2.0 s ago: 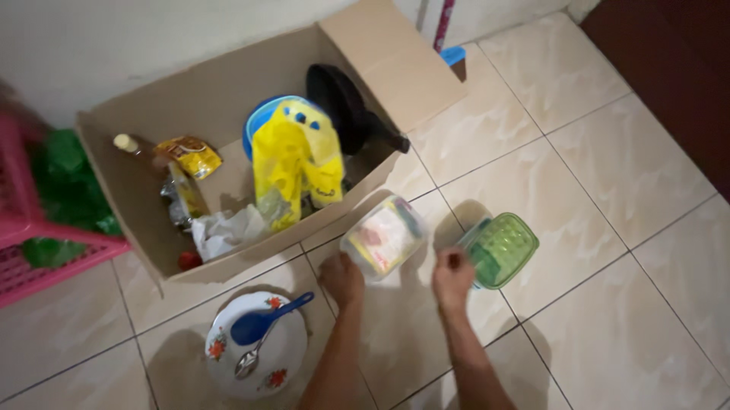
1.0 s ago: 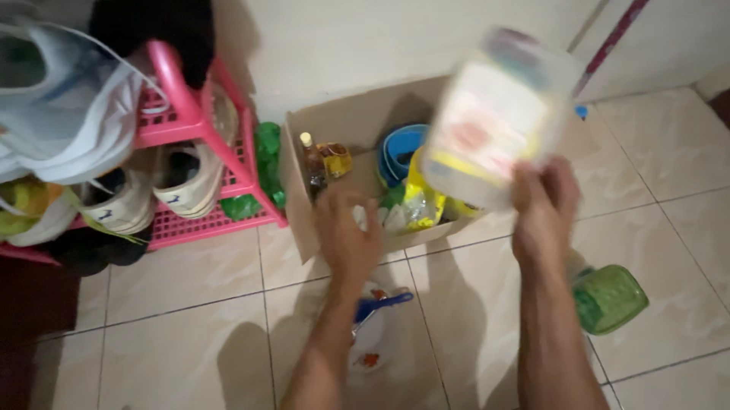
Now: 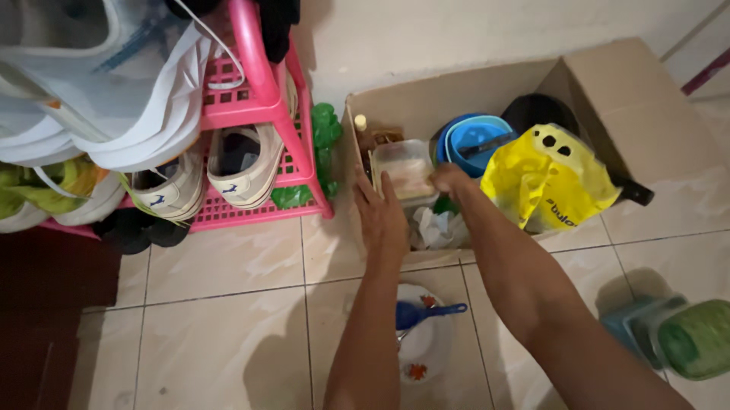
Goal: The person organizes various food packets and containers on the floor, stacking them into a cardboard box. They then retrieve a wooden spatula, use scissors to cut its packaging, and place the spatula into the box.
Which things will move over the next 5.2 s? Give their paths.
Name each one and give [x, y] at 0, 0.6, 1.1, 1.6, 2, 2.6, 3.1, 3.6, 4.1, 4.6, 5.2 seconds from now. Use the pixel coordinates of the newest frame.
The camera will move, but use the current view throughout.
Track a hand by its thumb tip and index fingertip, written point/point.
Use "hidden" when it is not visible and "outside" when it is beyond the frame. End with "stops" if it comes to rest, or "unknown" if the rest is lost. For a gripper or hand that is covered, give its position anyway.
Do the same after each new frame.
stack of plastic containers with green top: [687, 338] [687, 338] [687, 338] [687, 338] [702, 329] outside [441, 122] [408, 131] [419, 134] stops
left hand: [390, 210]/[383, 175] [392, 209]/[385, 173] [379, 195]/[376, 168] [702, 354]/[682, 322] [708, 335]/[679, 322] outside/[713, 203] [442, 129]/[428, 128] [409, 138]/[395, 137] [415, 153]/[397, 142] [382, 191]/[373, 178] [378, 201]/[368, 184]
right hand: [433, 182]/[434, 184] [431, 174]/[435, 172] [551, 213]/[548, 201] outside/[723, 377] [705, 350]/[686, 351] outside [464, 119]/[452, 130] [426, 136]/[427, 147] [466, 135]/[458, 126] [435, 181]/[430, 175] [387, 203]/[392, 200]

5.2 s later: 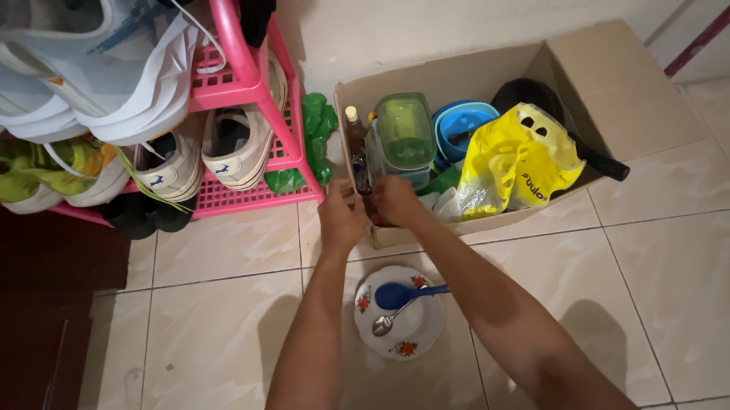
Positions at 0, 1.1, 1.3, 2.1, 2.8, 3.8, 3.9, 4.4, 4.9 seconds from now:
yellow plastic bag: [520, 159] [520, 159] [520, 159] [520, 159] [470, 190] [478, 190] [475, 189] [473, 189] [466, 187]
light blue plastic bowl: [465, 126] [465, 126] [465, 126] [465, 126] [465, 126] [484, 125] [482, 123] [488, 115] [543, 87]
left hand: [358, 196]/[350, 181] [365, 207]/[351, 208] [365, 249]/[363, 267] [407, 306]/[401, 305] [450, 299]/[446, 296] [520, 220]/[477, 208] [518, 217]/[475, 192] [507, 220]/[473, 165] [500, 222]/[467, 172]
right hand: [372, 197]/[377, 195] [509, 228]/[498, 234] [533, 247]/[523, 263] [592, 248]/[609, 241] [447, 230]/[463, 219] [502, 149]/[497, 147] [503, 127]/[502, 124] [525, 118]/[528, 124] [585, 127]/[592, 118]

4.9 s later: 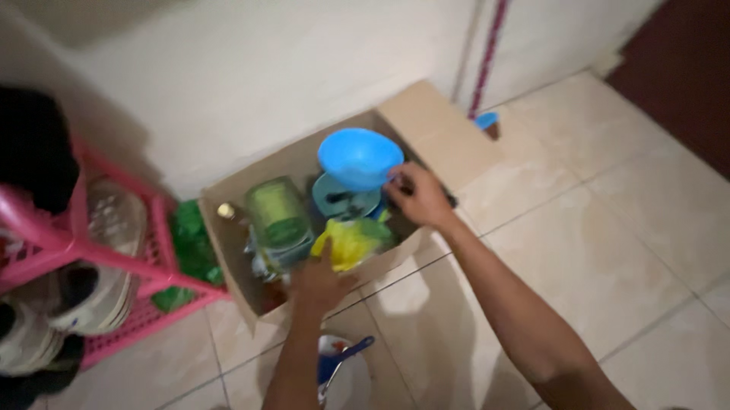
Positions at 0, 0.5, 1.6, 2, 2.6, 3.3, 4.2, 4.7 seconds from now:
yellow plastic bag: [348, 243] [326, 247] hidden hidden hidden hidden hidden hidden
light blue plastic bowl: [360, 158] [460, 158] hidden hidden outside outside outside outside
left hand: [359, 278]/[325, 240] [358, 298]/[319, 248] unknown
right hand: [388, 188]/[392, 179] [539, 224]/[544, 196] unknown

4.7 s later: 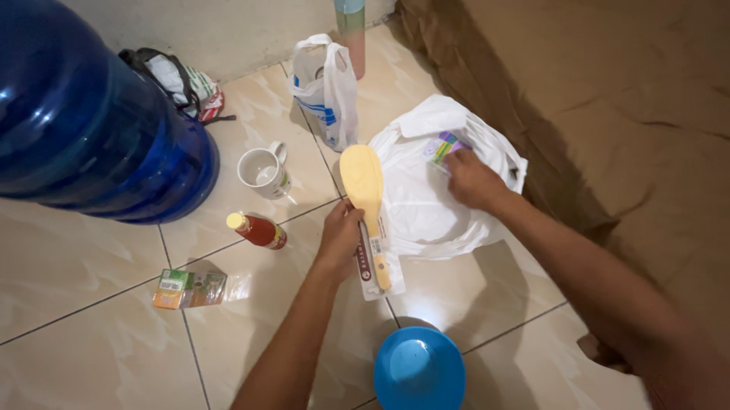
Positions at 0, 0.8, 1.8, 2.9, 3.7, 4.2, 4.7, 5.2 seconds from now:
Vanish detergent pouch: [448, 150] [463, 135] hidden hidden hidden hidden hidden hidden
right hand: [456, 179]/[448, 161] [457, 152]/[459, 138] unknown

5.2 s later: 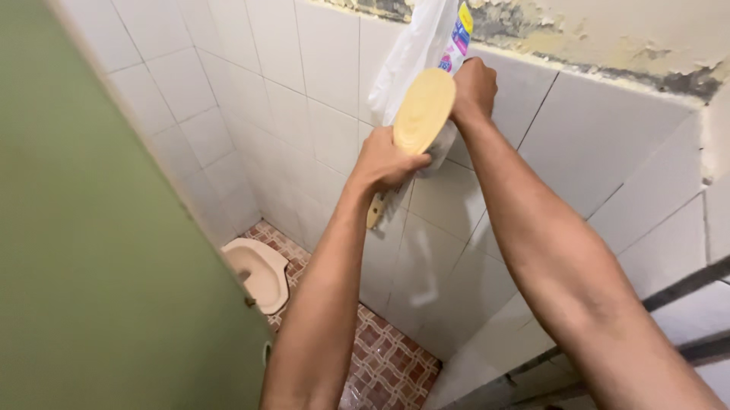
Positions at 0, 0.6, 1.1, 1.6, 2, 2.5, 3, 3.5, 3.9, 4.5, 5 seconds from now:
wooden spatula with card packaging: [408, 139] [405, 142] [379, 175] [236, 341] outside hidden hidden hidden hidden hidden hidden
Vanish detergent pouch: [456, 43] [442, 78] [446, 80] hidden hidden hidden hidden hidden hidden hidden hidden
left hand: [425, 158]/[416, 147] [433, 149]/[426, 141] [382, 152]/[392, 157] [207, 337]/[239, 318] unknown
right hand: [436, 74]/[454, 77] [424, 81]/[429, 84] [457, 104]/[459, 93] outside/[296, 403] outside unknown

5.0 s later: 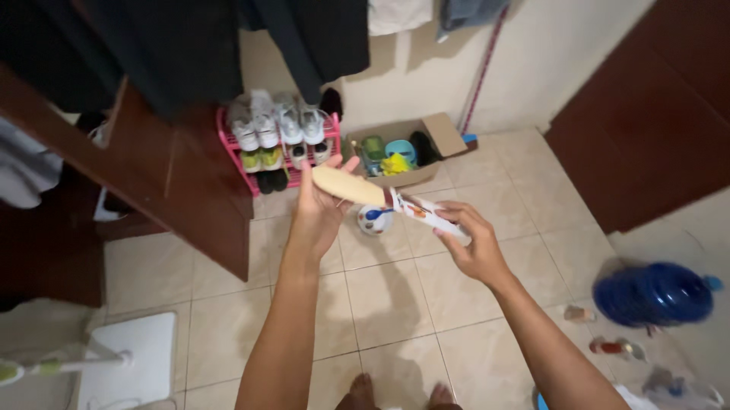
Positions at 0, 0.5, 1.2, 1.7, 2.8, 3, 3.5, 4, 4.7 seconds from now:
wooden spatula with card packaging: [386, 198] [363, 150] [273, 184] [271, 186] [207, 191] [202, 178] [217, 160] [194, 159] [175, 159]
left hand: [303, 164]/[342, 158] [350, 137]/[354, 126] [243, 185]/[253, 160] [259, 176]/[265, 162] [168, 187]/[184, 154] [166, 172]/[190, 139] [158, 158]/[171, 137] [213, 131]/[209, 120] [219, 112]/[206, 102]
right hand: [439, 232]/[441, 218] [425, 137]/[418, 147] [358, 162]/[353, 147] [342, 180]/[333, 157] [317, 205]/[293, 192] [317, 215]/[289, 194] [330, 162]/[282, 137] [281, 101]/[283, 121] [251, 105]/[252, 95]

